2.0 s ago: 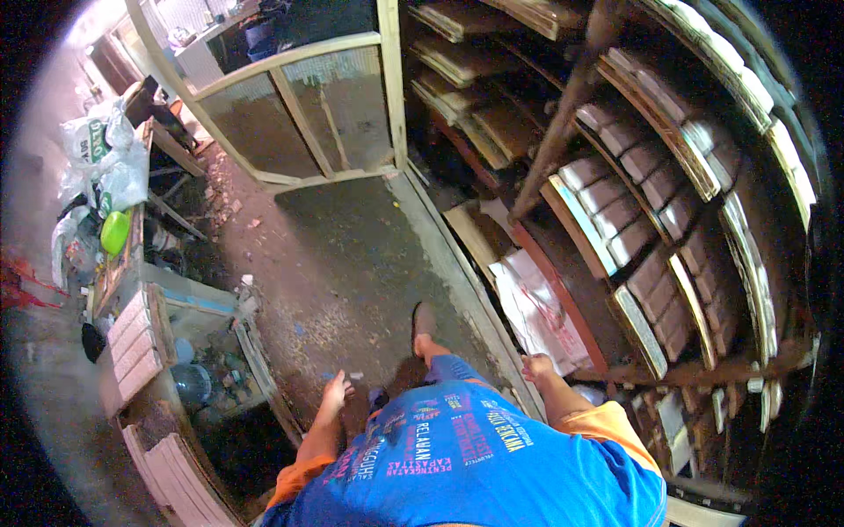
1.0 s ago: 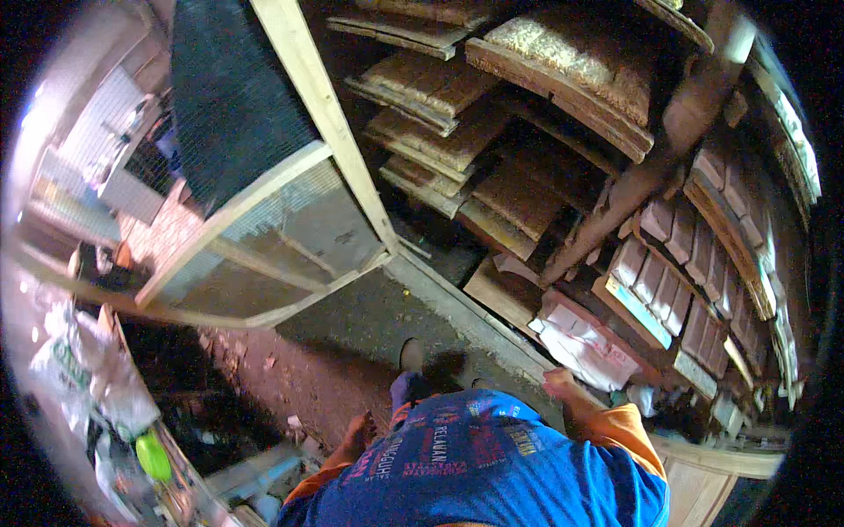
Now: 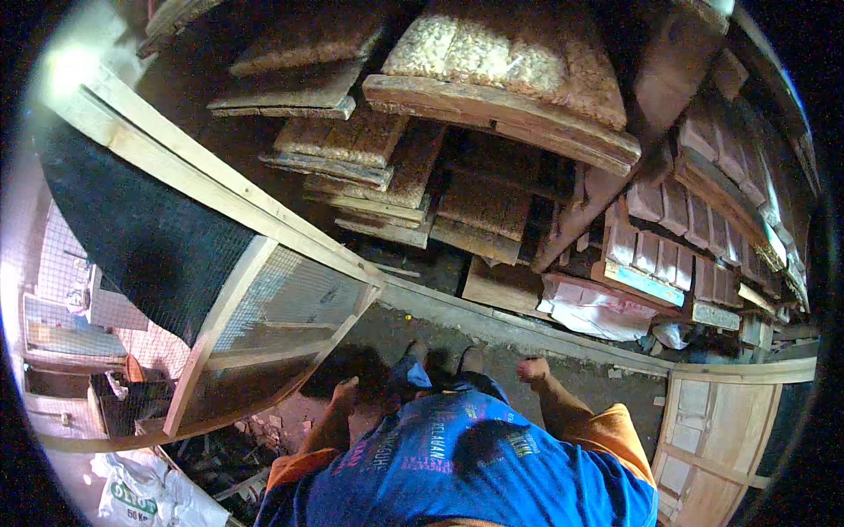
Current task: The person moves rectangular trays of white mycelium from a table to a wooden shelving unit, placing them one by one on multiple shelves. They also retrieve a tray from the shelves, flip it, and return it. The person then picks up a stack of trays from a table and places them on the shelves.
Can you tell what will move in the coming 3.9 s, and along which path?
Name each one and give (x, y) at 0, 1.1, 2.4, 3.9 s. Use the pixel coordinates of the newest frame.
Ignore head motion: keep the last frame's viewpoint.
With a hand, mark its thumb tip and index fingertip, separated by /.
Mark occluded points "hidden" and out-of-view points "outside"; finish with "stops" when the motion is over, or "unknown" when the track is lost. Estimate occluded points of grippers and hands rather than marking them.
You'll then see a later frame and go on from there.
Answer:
wooden tray of yellow soybean packs: (481, 211) (487, 199) (492, 242) (488, 322)
left hand: (357, 377)/(358, 378) (395, 307)/(396, 305) (428, 241)/(454, 258) (420, 308)/(455, 331)
right hand: (517, 365)/(513, 367) (485, 252)/(480, 258) (497, 319)/(492, 324) (483, 447)/(487, 446)

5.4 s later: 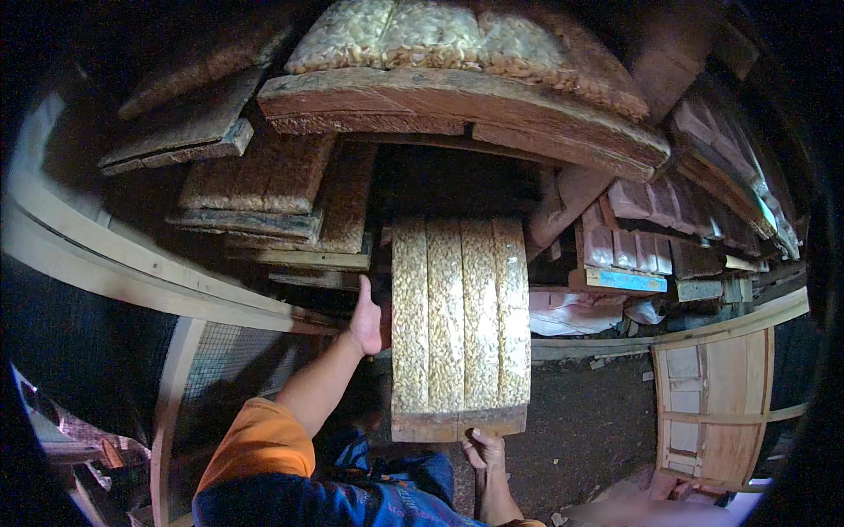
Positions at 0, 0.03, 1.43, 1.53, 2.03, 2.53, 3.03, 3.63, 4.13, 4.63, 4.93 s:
wooden tray of yellow soybean packs: (460, 306) (460, 306) (447, 288) (448, 286) (445, 264) stops
blue-edged wooden tray of soybean packs: (316, 279) (316, 279) (316, 279) (316, 279) (316, 279) (316, 279) (316, 279) (316, 279) (323, 353) (340, 355) (354, 358)
left hand: (362, 275)/(418, 291) (361, 287)/(416, 303) (392, 369)/(389, 356) (393, 362)/(390, 351) (390, 334)/(395, 332) (326, 389)/(340, 381) (293, 342)/(274, 341) (302, 387)/(294, 380) (281, 355)/(269, 355) (286, 364)/(281, 364) (287, 367)/(292, 377)
right hand: (479, 429)/(476, 429) (478, 429)/(475, 428) (474, 353)/(472, 352) (473, 346)/(471, 347) (470, 319)/(469, 320) (421, 358)/(417, 338) (365, 335)/(361, 336) (352, 359)/(352, 364) (354, 349)/(353, 346) (369, 358)/(367, 356) (392, 368)/(389, 368)

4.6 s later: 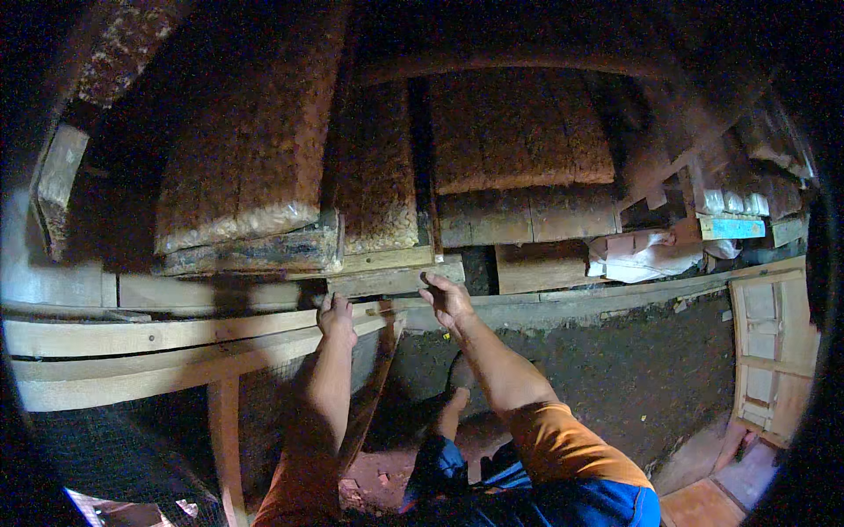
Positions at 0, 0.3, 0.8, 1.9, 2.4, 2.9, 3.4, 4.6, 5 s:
blue-edged wooden tray of soybean packs: (396, 277) (413, 277) (443, 285) (520, 322) (570, 348) (600, 415) (536, 411) (509, 490) (491, 525)
left hand: (334, 294)/(329, 293) (335, 297)/(343, 307) (336, 292)/(376, 297) (376, 278)/(420, 272) (398, 317)/(442, 302) (432, 393)/(486, 373) (440, 404)/(501, 408) (435, 433)/(493, 452) (413, 447)/(488, 457)
right hand: (430, 275)/(428, 274) (459, 286)/(454, 285) (492, 314)/(489, 311) (558, 367)/(547, 345) (588, 387)/(582, 372) (625, 421)/(614, 400) (622, 453)/(614, 432) (585, 497)/(584, 497) (593, 501)/(593, 497)

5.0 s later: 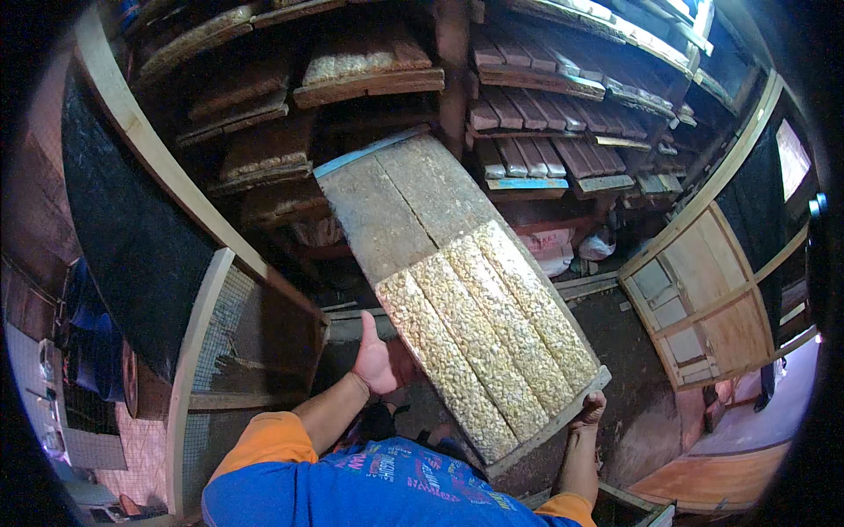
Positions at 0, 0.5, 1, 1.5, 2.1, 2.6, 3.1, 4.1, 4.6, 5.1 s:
blue-edged wooden tray of soybean packs: (455, 290) (461, 278) (485, 279) (516, 288) (517, 295) (520, 303) (538, 327) (564, 368) (561, 372) (573, 391)
left hand: (361, 312)/(431, 323) (362, 304)/(433, 311) (356, 298)/(437, 292) (367, 307)/(447, 293) (518, 476)/(483, 440) (515, 460)/(476, 428) (515, 452)/(475, 422) (521, 453)/(490, 438) (517, 449)/(475, 443) (527, 459)/(500, 451)
right hand: (591, 392)/(588, 391) (597, 393)/(588, 371) (597, 388)/(587, 372) (601, 391)/(590, 379) (605, 389)/(587, 372) (596, 379)/(598, 385) (598, 373)/(598, 371) (605, 362)/(598, 350) (605, 343)/(590, 348) (635, 343)/(601, 347)

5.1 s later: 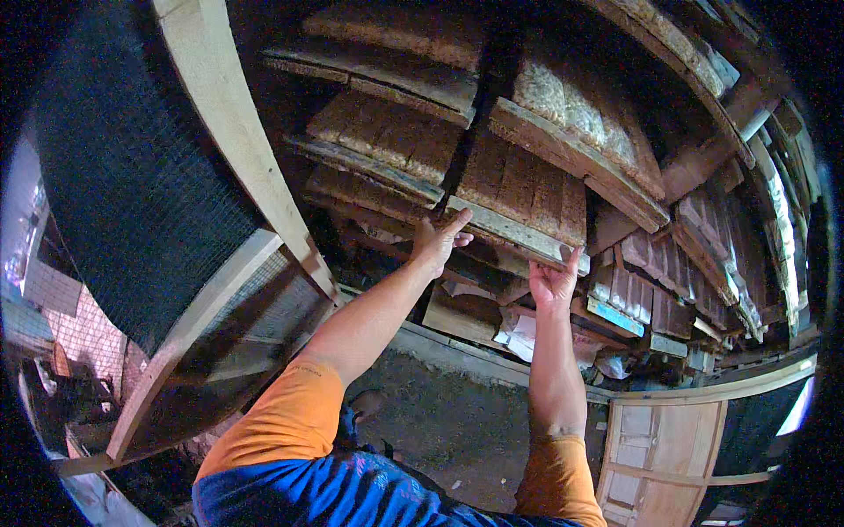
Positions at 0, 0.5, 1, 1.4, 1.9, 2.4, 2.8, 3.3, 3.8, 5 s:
left hand: (466, 212)/(455, 215) (447, 198)/(439, 203) (413, 176)/(404, 197) (462, 203)/(429, 203) (459, 198)/(454, 199) (458, 198)/(437, 197) (440, 219)/(421, 219) (290, 412)/(286, 410) (362, 414)/(355, 406) (368, 460)/(357, 454)
right hand: (582, 248)/(561, 241) (558, 239)/(540, 240) (547, 236)/(533, 238) (560, 240)/(559, 252) (557, 236)/(555, 237) (553, 234)/(555, 239) (542, 270)/(541, 271) (477, 479)/(477, 484) (478, 482)/(476, 486) outside

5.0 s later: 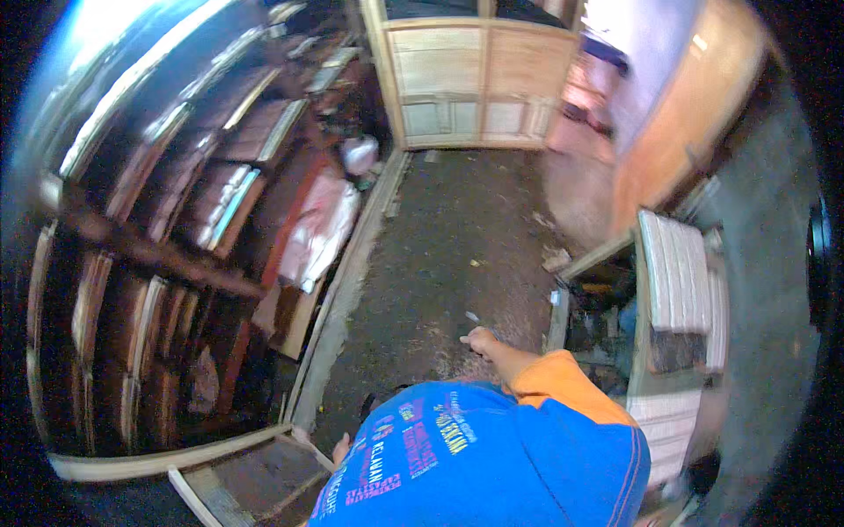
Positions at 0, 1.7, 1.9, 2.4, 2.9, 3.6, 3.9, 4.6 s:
dark tray of five white mycelium blocks: (677, 283) (677, 283) (677, 283) (677, 283) (677, 283) (705, 274) (707, 268) (694, 279)
left hand: (349, 431)/(348, 438) (398, 266)/(400, 273) (453, 208)/(456, 218) (585, 149)/(582, 160) (653, 164)/(648, 175) (659, 178)/(652, 182) (657, 179)/(649, 182) (640, 191)/(634, 196)
right hand: (457, 341)/(466, 344) (521, 390)/(522, 402) (545, 372)/(545, 380) (570, 388)/(564, 392) (541, 373)/(543, 377) (639, 204)/(652, 215) (649, 192)/(661, 206) (651, 268)/(648, 256)

